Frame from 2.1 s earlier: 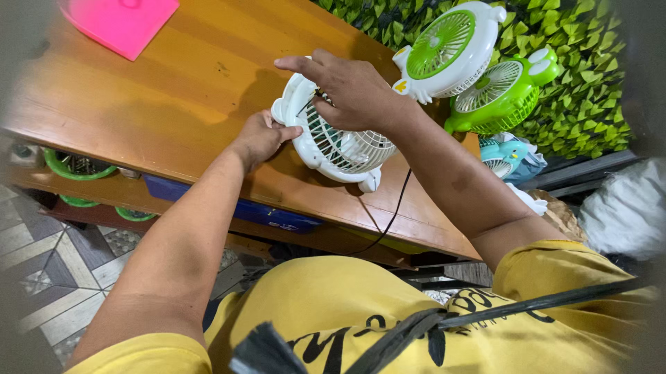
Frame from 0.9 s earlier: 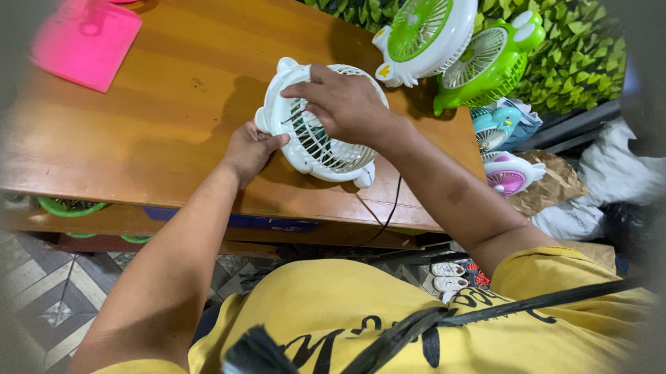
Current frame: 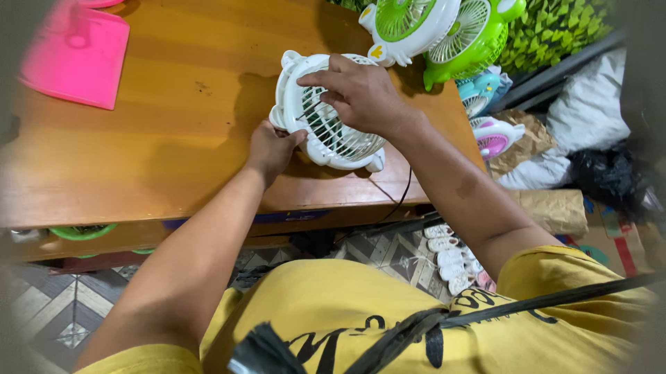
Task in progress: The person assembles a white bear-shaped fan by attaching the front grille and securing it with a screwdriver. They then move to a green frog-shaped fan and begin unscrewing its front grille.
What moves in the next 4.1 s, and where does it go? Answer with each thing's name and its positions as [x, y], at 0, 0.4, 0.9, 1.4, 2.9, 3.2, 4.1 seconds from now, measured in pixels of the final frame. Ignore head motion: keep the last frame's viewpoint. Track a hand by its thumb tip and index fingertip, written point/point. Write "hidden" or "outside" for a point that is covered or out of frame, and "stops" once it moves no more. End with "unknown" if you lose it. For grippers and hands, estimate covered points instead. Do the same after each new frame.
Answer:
white bear-shaped fan: [333, 112] [342, 108] [309, 110] [330, 91] stops
yellow and black screwdriver: [319, 101] [324, 102] [272, 26] [266, 41] [253, 90] [255, 92] [287, 77]
left hand: [305, 132]/[300, 121] [315, 130]/[293, 106] [281, 123]/[251, 98] [222, 99]/[209, 88] [89, 12]/[89, 8] [122, 53]/[130, 52] [253, 25]/[253, 25]
right hand: [324, 100]/[303, 84] [326, 101]/[308, 82] [273, 16]/outside [265, 32]/[258, 19] [259, 84]/[260, 72] [261, 85]/[262, 73] [265, 37]/[270, 29]

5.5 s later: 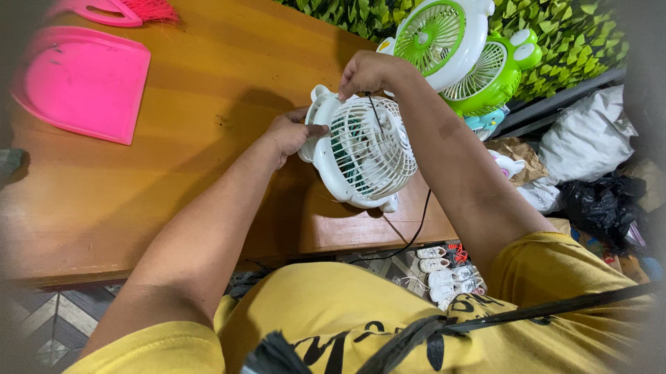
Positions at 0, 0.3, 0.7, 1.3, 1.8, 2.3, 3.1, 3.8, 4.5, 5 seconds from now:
white bear-shaped fan: [360, 149] [361, 150] [361, 150] [354, 156] [335, 161] [341, 160] [340, 157] [339, 160] [332, 158] [333, 147]
yellow and black screwdriver: [371, 100] [367, 102] [368, 105] [384, 87] [347, 85] [343, 91] [327, 92] [334, 91] [322, 83] [315, 72]
left hand: [327, 131]/[319, 113] [328, 133]/[321, 114] [330, 134]/[324, 116] [312, 137]/[305, 121] [293, 136]/[289, 121] [304, 140]/[294, 122] [300, 138]/[294, 123] [300, 141]/[293, 126] [291, 135]/[288, 123] [286, 133]/[274, 120]
right hand: [343, 100]/[346, 96] [341, 102]/[347, 97] [344, 93]/[345, 94] [384, 79]/[386, 70] [347, 79]/[346, 64] [343, 86]/[340, 70] [329, 84]/[308, 43] [333, 82]/[316, 40] [326, 87]/[295, 53] [318, 64]/[293, 55]

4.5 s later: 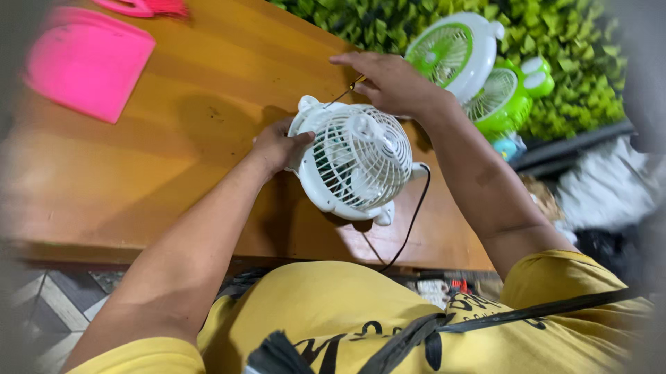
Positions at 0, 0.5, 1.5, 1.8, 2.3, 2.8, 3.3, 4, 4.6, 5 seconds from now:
white bear-shaped fan: [352, 159] [357, 152] [341, 152] [338, 148] [338, 140] [327, 125] [330, 131] [333, 137] [347, 142] [347, 142]
yellow and black screwdriver: [352, 87] [346, 77] [330, 88] [334, 90] [339, 83] [315, 63] [325, 62] [328, 69] [289, 42] [248, 78]
left hand: [315, 134]/[313, 124] [311, 131]/[300, 120] [300, 135]/[293, 129] [307, 136]/[295, 123] [301, 126]/[292, 113] [282, 108]/[272, 94] [291, 115]/[280, 100] [299, 129]/[288, 110] [249, 112]/[230, 95] [161, 80]/[153, 73]
right hand: [355, 91]/[331, 57] [349, 70]/[328, 59] [334, 88]/[317, 72] [337, 85]/[325, 72] [339, 80]/[329, 57] [319, 55]/[308, 35] [321, 52]/[313, 32] [326, 62]/[312, 22] [292, 26]/[284, 11] [252, 68]/[248, 58]

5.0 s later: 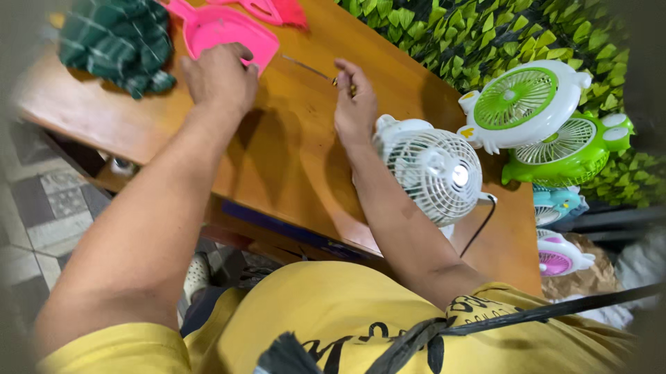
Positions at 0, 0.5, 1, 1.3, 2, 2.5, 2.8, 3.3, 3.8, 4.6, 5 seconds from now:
white bear-shaped fan: [427, 175] [427, 175] [427, 175] [427, 175] [427, 175] [469, 158] [466, 159] [464, 159] stops
yellow and black screwdriver: [333, 80] [308, 110] [320, 99] [332, 115] [404, 162] [455, 221] [447, 218] [447, 222] [475, 210] [485, 199] [483, 197]
left hand: [253, 68]/[246, 59] [211, 37]/[209, 33] [219, 48]/[216, 31] [309, 89]/[311, 91] [382, 130]/[386, 135] [415, 159]/[397, 128] [411, 171]/[403, 152] [406, 172]/[399, 152] [422, 171]/[407, 162] [420, 174]/[412, 160] [422, 175]/[412, 158]
right hand: [340, 71]/[338, 61] [314, 105]/[308, 97] [318, 103]/[320, 92] [314, 105]/[321, 95] [399, 140]/[405, 134] [451, 205]/[457, 201] [445, 204]/[449, 203] [446, 205]/[448, 202] [469, 216]/[473, 205] [491, 199]/[494, 197] [490, 196]/[492, 195]

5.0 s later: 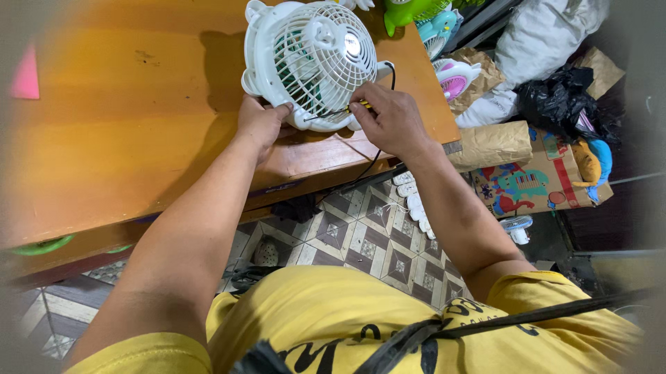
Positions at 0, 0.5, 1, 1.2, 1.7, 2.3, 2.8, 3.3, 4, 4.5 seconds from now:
white bear-shaped fan: [310, 65] [310, 64] [307, 63] [308, 66] [306, 64] [314, 65] [326, 71] [312, 56] [336, 57] [314, 59]
yellow and black screwdriver: [348, 109] [332, 106] [326, 110] [329, 110] [329, 104] [322, 109] [332, 110] [327, 102] [345, 100] [281, 29]
left hand: [290, 105]/[273, 88] [289, 105]/[272, 89] [286, 103]/[273, 86] [288, 103]/[274, 86] [287, 104]/[273, 88] [284, 106]/[281, 92] [289, 108]/[285, 95] [293, 103]/[279, 86] [299, 98]/[289, 84] [192, 68]/[185, 71]
right hand: [353, 106]/[356, 102] [332, 99]/[351, 92] [326, 109]/[307, 78] [328, 109]/[310, 70] [330, 104]/[305, 63] [322, 108]/[300, 72] [336, 108]/[308, 78] [329, 101]/[306, 72] [343, 95]/[325, 53] [279, 7]/outside

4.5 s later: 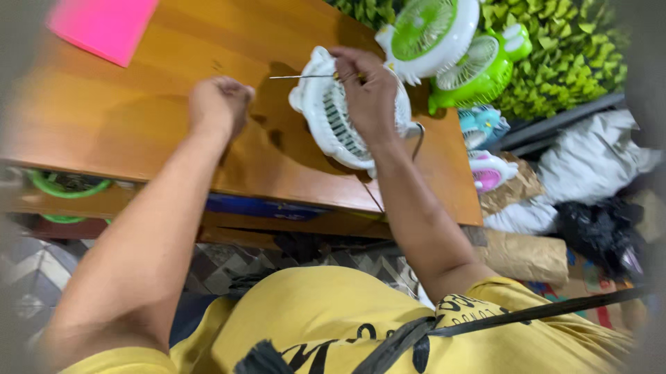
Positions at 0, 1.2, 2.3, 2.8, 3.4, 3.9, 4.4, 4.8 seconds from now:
white bear-shaped fan: [349, 112] [349, 112] [311, 60] [310, 68] stops
yellow and black screwdriver: [333, 76] [256, 95] [376, 143] [361, 143] [366, 141] [390, 144] [419, 136] [413, 139]
small metal screw: hidden hidden hidden hidden hidden hidden [410, 113] [393, 116]
left hand: [251, 90]/[243, 92] [134, 23]/[133, 15] [352, 96]/[360, 62] [348, 105]/[354, 72] [348, 107]/[355, 73] [358, 109]/[365, 86] [410, 110]/[403, 114] [395, 95]/[387, 99]
right hand: [336, 58]/[334, 47] [265, 93]/[259, 82] [364, 136]/[366, 130] [359, 142]/[357, 132] [360, 141]/[356, 131] [378, 129]/[379, 126] [405, 116]/[409, 114] [397, 120]/[396, 118]

